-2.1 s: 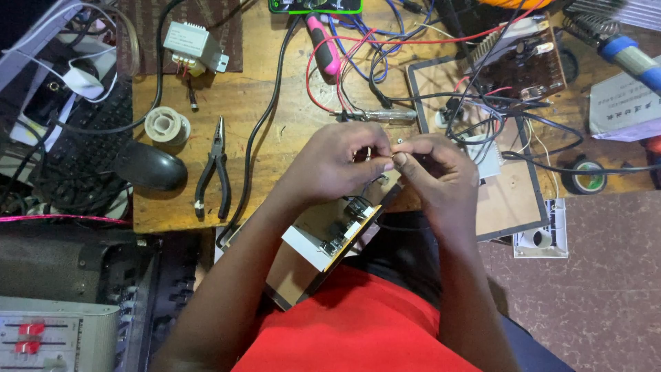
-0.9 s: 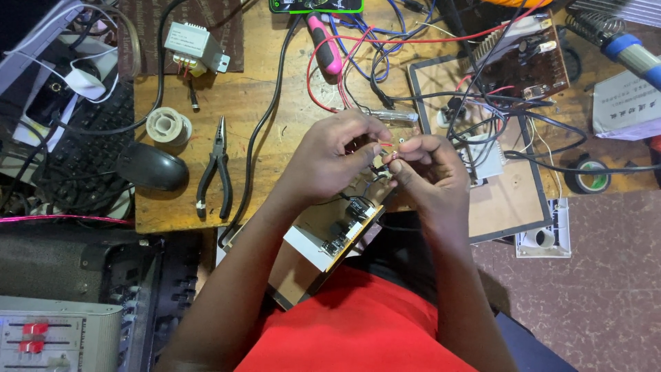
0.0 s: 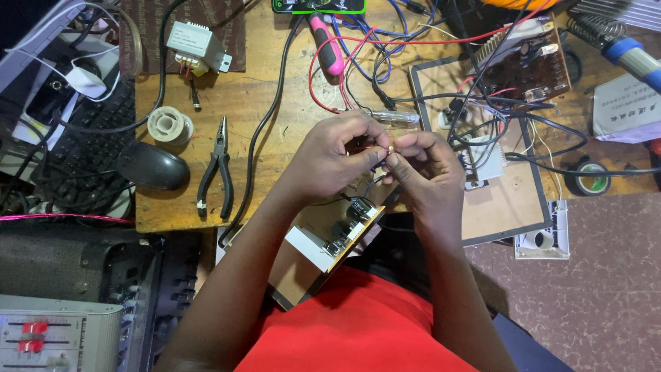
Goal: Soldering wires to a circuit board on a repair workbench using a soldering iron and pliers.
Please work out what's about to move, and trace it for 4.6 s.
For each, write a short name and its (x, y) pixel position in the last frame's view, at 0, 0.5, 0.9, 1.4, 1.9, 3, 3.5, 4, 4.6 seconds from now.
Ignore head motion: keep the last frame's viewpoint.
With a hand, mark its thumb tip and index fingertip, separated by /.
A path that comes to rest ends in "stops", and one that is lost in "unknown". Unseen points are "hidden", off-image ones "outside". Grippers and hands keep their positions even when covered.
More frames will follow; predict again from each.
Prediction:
black needle-nose pliers: (219, 164) (219, 164) (219, 164) (219, 164) (219, 164) (219, 164) (219, 164) (219, 164) (215, 196)
orange and blue handled pliers: (656, 153) (656, 153) (656, 153) hidden hidden (466, 218) outside hidden hidden
thin red wire: (384, 150) (385, 153) (392, 157) (384, 134) (369, 132) (379, 148) (384, 151) (378, 154) hidden
left hand: (384, 152)/(386, 147) (398, 164)/(394, 151) (400, 169)/(396, 168) (377, 140)/(394, 135) (371, 137)/(387, 129) (380, 154)/(388, 148) (378, 158)/(390, 151) (376, 158)/(385, 151) (358, 162)/(372, 154)
right hand: (390, 154)/(399, 141) (396, 157)/(401, 147) (413, 159)/(419, 155) unknown

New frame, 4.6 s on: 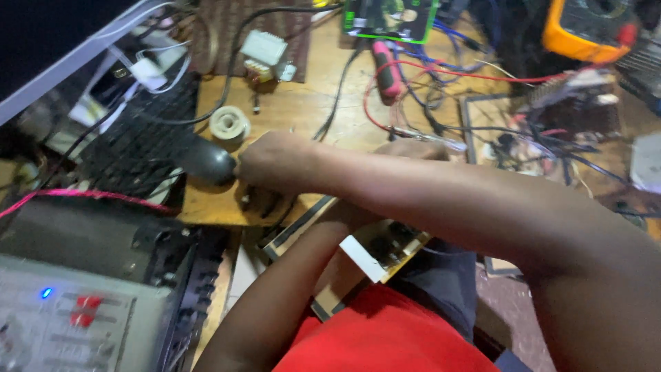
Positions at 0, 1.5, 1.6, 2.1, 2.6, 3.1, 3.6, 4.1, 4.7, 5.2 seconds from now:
black needle-nose pliers: (263, 196) (473, 188) (478, 187) (477, 194) (455, 200) (449, 185) (453, 182) (477, 169) (460, 161) (478, 168)
thin red wire: hidden (443, 174) (444, 176) (441, 171) (439, 174) (439, 172) (439, 176) (439, 172) (439, 147) (409, 123)
left hand: (422, 182)/(437, 176) (440, 177)/(459, 162) (442, 173)/(465, 165) (439, 170)/(459, 158) (438, 171)/(441, 153) (439, 173)/(436, 157) (438, 174)/(438, 161) (423, 150)/(451, 141) (427, 148)/(441, 138) (399, 135)/(407, 114)
right hand: (259, 183)/(257, 176) (490, 202)/(491, 182) (470, 204)/(466, 182) (458, 197)/(447, 207) (454, 215)/(457, 217) (441, 202)/(458, 195) (448, 184)/(452, 168) (465, 187)/(463, 157) (433, 180)/(451, 149) (453, 182)/(469, 155)

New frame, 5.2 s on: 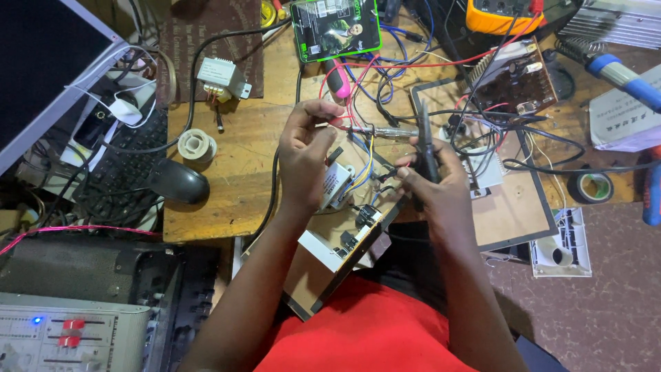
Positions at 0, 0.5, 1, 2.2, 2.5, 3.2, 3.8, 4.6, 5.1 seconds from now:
black needle-nose pliers: (427, 153) (434, 156) (430, 162) (383, 138) (358, 134) (244, 367) (421, 171) (421, 157) (412, 147)
thin red wire: (343, 120) (337, 139) (348, 145) (350, 129) (354, 142) (364, 173) (385, 165) (370, 163) (372, 156)
blue, yellow and red transformer wire bundle: (367, 165) (367, 165) (367, 165) (365, 168) (345, 149) (311, 200) (333, 185) (382, 158) (382, 158)
left hand: (335, 132)/(337, 111) (309, 118)/(317, 96) (338, 152)/(344, 139) (346, 135)/(358, 137) (340, 138)/(346, 138) (364, 176)/(354, 185) (383, 165)/(389, 162) (380, 169)/(388, 165) (380, 161)/(389, 150)
right hand: (399, 169)/(411, 141) (410, 171)/(423, 148) (408, 176)/(420, 151) (376, 148)/(380, 134) (346, 170)/(340, 128) (286, 356)/(260, 351) (390, 187)/(398, 171) (395, 167)/(402, 159) (387, 151)/(393, 146)

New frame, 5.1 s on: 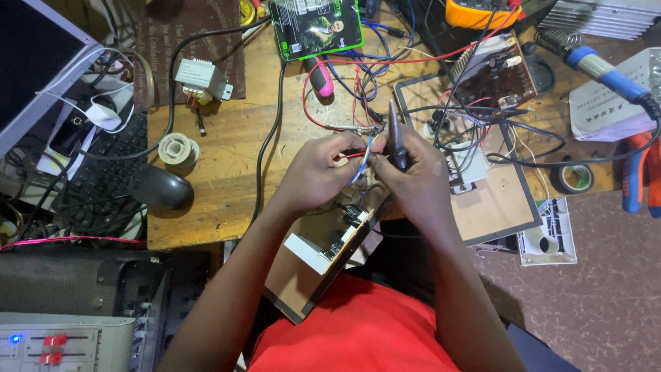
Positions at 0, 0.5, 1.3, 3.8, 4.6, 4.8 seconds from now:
black needle-nose pliers: (396, 145) (403, 141) (402, 152) (390, 159) stops
blue and grey soldering iron: (589, 62) (589, 62) (589, 62) (628, 211) (405, 219) (407, 217)
left hand: (364, 159)/(373, 149) (360, 160)/(370, 152) (360, 161)/(365, 157) (353, 165)/(360, 162) stops
right hand: (371, 150)/(377, 144) (372, 156)/(379, 146) (377, 157)/(378, 147) (607, 231)/(594, 218) (409, 238)/(406, 223) (409, 235)/(408, 219)

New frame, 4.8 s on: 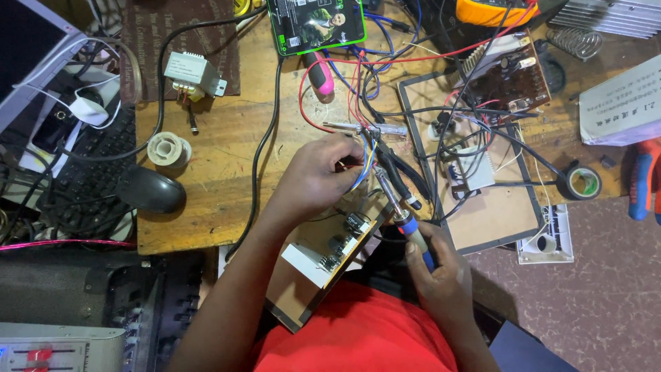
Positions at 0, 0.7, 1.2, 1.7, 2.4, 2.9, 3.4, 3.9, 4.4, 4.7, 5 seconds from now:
blue and grey soldering iron: (410, 227) (406, 229) (408, 228) (409, 229) (442, 215) (392, 167) (383, 169) (447, 134) (432, 176) (402, 168) (409, 179)
thin red wire: (353, 165) (352, 168) (354, 168) (354, 169) (351, 170) hidden hidden hidden (362, 172) (348, 166) (313, 126)
left hand: (359, 172)/(361, 168) (360, 171)/(359, 169) (353, 175)/(359, 169) (362, 175)/(360, 168) (364, 179)/(364, 171) (371, 182)/(365, 174) (372, 189)/(362, 179) (371, 174)/(359, 171) (366, 179)/(370, 170) (349, 167)/(363, 158) (311, 137)/(308, 111)
right hand: (412, 246)/(411, 229) (408, 247)/(407, 229) (410, 248)/(408, 230) (412, 249)/(410, 229) (421, 232)/(421, 224) (376, 183)/(386, 162) (377, 183)/(386, 169) (423, 158)/(444, 135) (407, 181)/(408, 169) (382, 185)/(385, 182) (386, 196)/(390, 190)

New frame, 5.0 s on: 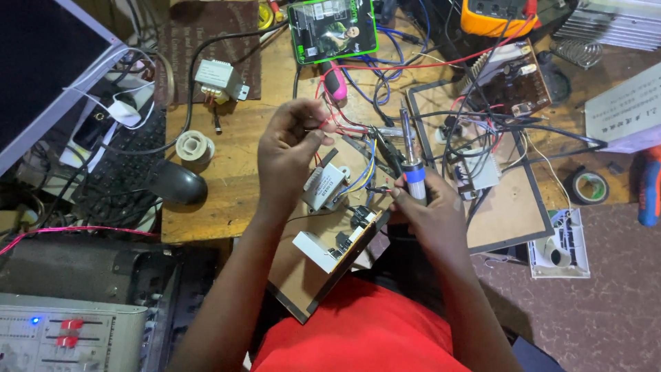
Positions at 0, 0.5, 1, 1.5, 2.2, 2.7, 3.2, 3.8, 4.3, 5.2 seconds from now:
blue and grey soldering iron: (414, 175) (414, 175) (410, 178) (412, 176) (414, 174) (418, 175) (415, 170) (424, 199) (426, 184) (415, 171)
thin red wire: (326, 124) (324, 138) (345, 130) (337, 122) (357, 147) (329, 119) (329, 119) (369, 138) (382, 160) (382, 172)
blue, yellow and red transformer wire bundle: (367, 167) (367, 167) (367, 167) (367, 167) (344, 186) hidden hidden hidden hidden hidden
left hand: (324, 134)/(322, 110) (325, 145)/(333, 137) (357, 166)/(356, 163) (370, 183)/(372, 151) (330, 166)/(344, 160) (368, 164)/(366, 157) (365, 170)/(367, 162) (368, 145)/(371, 139) (379, 158)/(383, 153) (379, 173)/(384, 168)
right hand: (393, 191)/(397, 186) (393, 194)/(397, 188) (394, 188)/(396, 184) (391, 189)/(392, 183) (394, 190)/(395, 185) (393, 186)/(394, 181) (390, 186)/(391, 181) (420, 210)/(429, 182) (404, 193)/(406, 187) (397, 176)/(403, 172)

